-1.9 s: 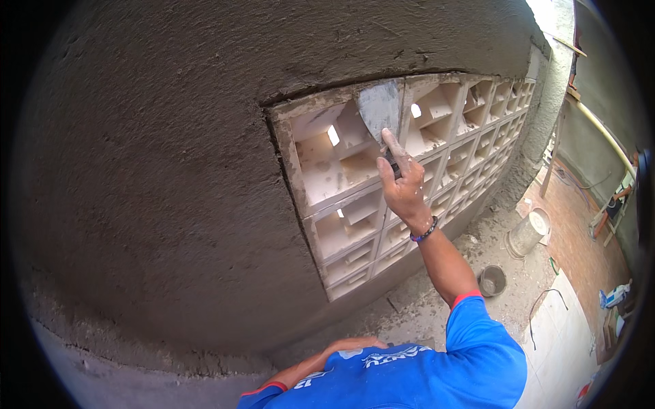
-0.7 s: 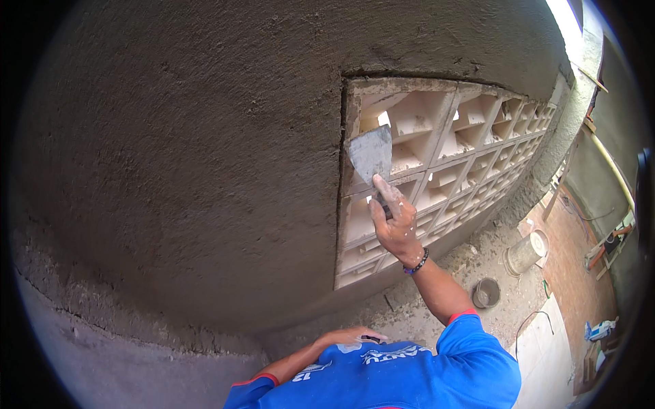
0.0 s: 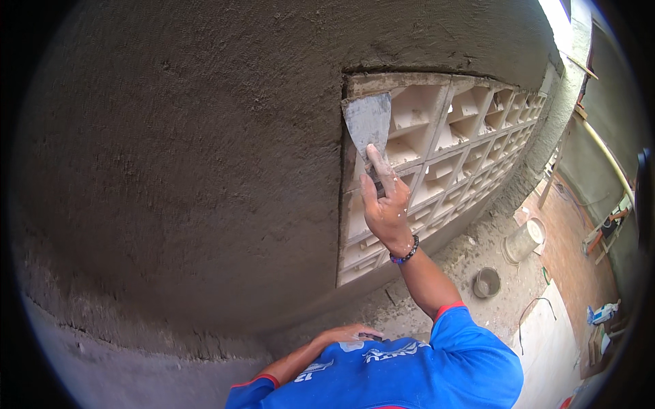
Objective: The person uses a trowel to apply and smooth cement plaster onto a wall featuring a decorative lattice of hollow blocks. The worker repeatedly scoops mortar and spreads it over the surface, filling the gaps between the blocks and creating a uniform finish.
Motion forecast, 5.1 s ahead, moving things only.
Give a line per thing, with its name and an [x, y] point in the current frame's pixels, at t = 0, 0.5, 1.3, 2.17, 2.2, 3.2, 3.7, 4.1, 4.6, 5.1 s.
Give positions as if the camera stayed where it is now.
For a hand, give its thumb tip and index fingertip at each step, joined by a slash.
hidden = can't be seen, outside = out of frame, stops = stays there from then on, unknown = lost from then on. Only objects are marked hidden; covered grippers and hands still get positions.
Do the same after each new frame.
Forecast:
metal scraper trowel with dark handle: [369, 133] [372, 125] [429, 160] [424, 153] [414, 160] [363, 148] [364, 158] [365, 149] [437, 198] [458, 149]
left hand: [370, 344]/[383, 337] [367, 348]/[380, 338] [354, 335]/[357, 331] [358, 326]/[360, 320] [358, 326]/[360, 320] [356, 330]/[355, 327] [360, 330]/[359, 324] [356, 331]/[356, 327] [356, 335]/[355, 331] [377, 318]/[375, 314]
right hand: [365, 178]/[370, 147] [367, 171]/[373, 139] [419, 195]/[430, 172] [429, 196]/[433, 164] [424, 201]/[427, 169] [368, 195]/[367, 165] [369, 202]/[368, 173] [368, 190]/[365, 163] [434, 230]/[440, 208] [467, 179]/[467, 157]

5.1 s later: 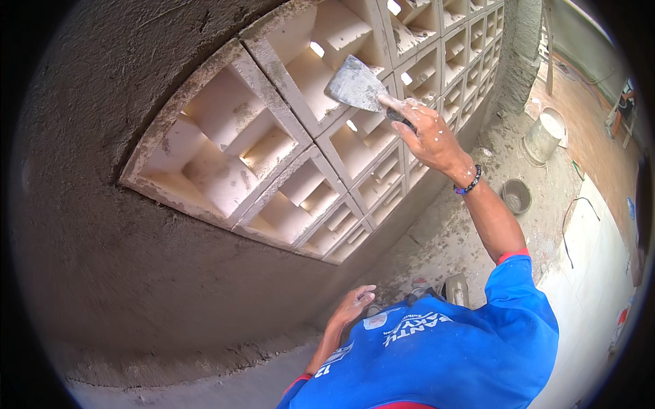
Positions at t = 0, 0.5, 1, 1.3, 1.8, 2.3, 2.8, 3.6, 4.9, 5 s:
metal scraper trowel with dark handle: [367, 92] [387, 126] [373, 104] [404, 76] [391, 81] [384, 78] [398, 81] [411, 58] [388, 14] [388, 14]
left hand: [373, 296]/[374, 289] [385, 290]/[384, 284] [394, 282]/[393, 276] [390, 283]/[390, 276] [387, 283]/[388, 276] [391, 283]/[392, 276] [393, 283]/[395, 275] [396, 283]/[397, 275] [398, 266]/[397, 260] [398, 269]/[397, 263]
right hand: [400, 126]/[385, 96] [416, 158]/[401, 126] [411, 131]/[386, 106] [436, 111]/[421, 88] [439, 94]/[417, 82] [423, 82]/[407, 74] [434, 81]/[420, 75] [456, 39]/[441, 42] [412, 52]/[399, 24] [410, 51]/[398, 24]

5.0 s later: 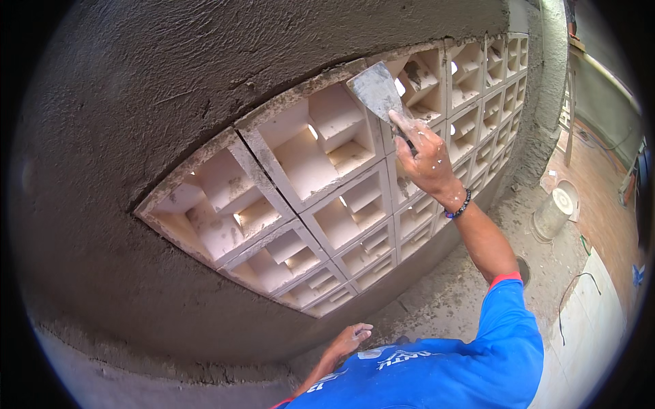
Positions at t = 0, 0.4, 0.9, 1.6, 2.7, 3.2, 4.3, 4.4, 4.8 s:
metal scraper trowel with dark handle: [384, 100] [367, 102] [400, 94] [371, 77] [390, 137] [417, 78] [408, 103] [391, 104] [408, 75]
right hand: [401, 140]/[391, 112] [384, 146]/[375, 114] [406, 145]/[408, 111] [423, 94]/[395, 76] [398, 173]/[395, 146] [415, 118]/[420, 90] [435, 145]/[423, 114] [411, 146]/[403, 115] [426, 113]/[422, 84]

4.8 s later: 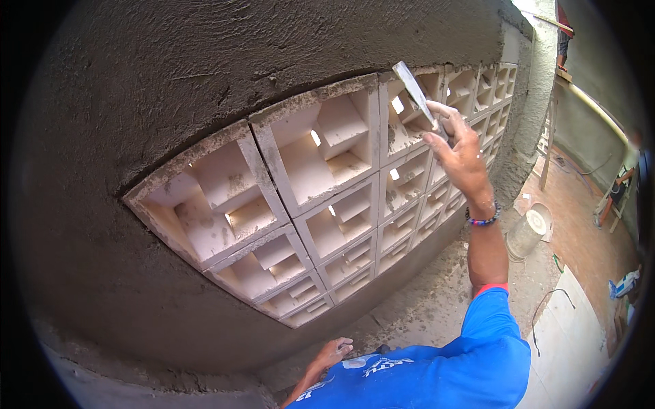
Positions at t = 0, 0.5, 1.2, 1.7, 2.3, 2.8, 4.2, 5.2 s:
metal scraper trowel with dark handle: [418, 94] [399, 53] [436, 54] [401, 53] [443, 53] [401, 54] [404, 55] [456, 51]
left hand: [351, 347]/[350, 342] [357, 339]/[356, 333] [364, 337]/[362, 332] [357, 334]/[356, 329] [375, 312]/[373, 308] [382, 302]/[379, 298] [387, 298]/[384, 295] [387, 294]/[385, 291]
right hand: [430, 131]/[429, 104] [439, 48]/[418, 42] [465, 54]/[455, 42] [432, 52]/[421, 42] [468, 49]/[461, 41] [433, 52]/[433, 47] [438, 44]/[442, 47] [482, 52]/[473, 44]

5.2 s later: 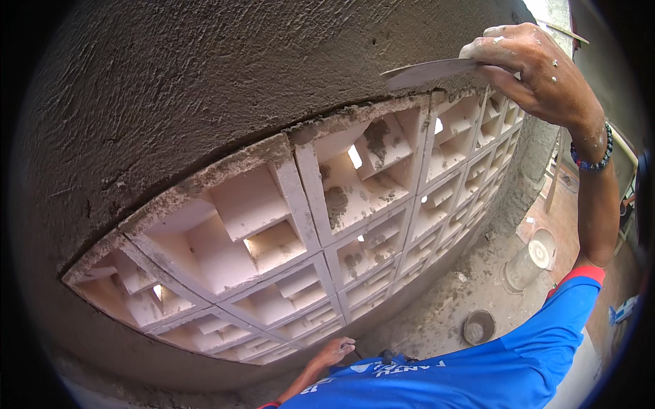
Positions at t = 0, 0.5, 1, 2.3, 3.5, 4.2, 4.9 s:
metal scraper trowel with dark handle: [442, 70] [418, 73] [459, 68] [456, 71] [480, 71] [453, 78] [505, 85]
right hand: [487, 71]/[471, 57] [459, 68]/[447, 59] [497, 75]/[486, 61] [493, 76]/[480, 59] [512, 77]/[501, 60] [493, 79]/[479, 63] [521, 125]/[515, 91]

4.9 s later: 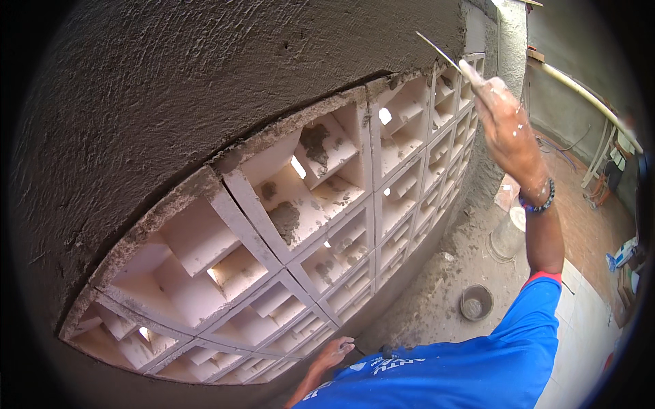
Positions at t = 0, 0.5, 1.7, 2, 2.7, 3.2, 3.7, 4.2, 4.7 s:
metal scraper trowel with dark handle: [450, 60] [380, 130] [389, 129] [376, 183] [377, 174] [374, 173] [369, 178] [357, 169] [358, 161]
left hand: [354, 346]/[353, 341] [352, 348]/[351, 343] [343, 357]/[342, 351] stops
right hand: [474, 99]/[463, 64] [376, 179]/[384, 140] [398, 172]/[402, 139] [397, 217]/[393, 187] [415, 203]/[394, 181] [411, 196]/[387, 175] [403, 205]/[381, 183] [386, 207]/[371, 178] [393, 188]/[373, 166]

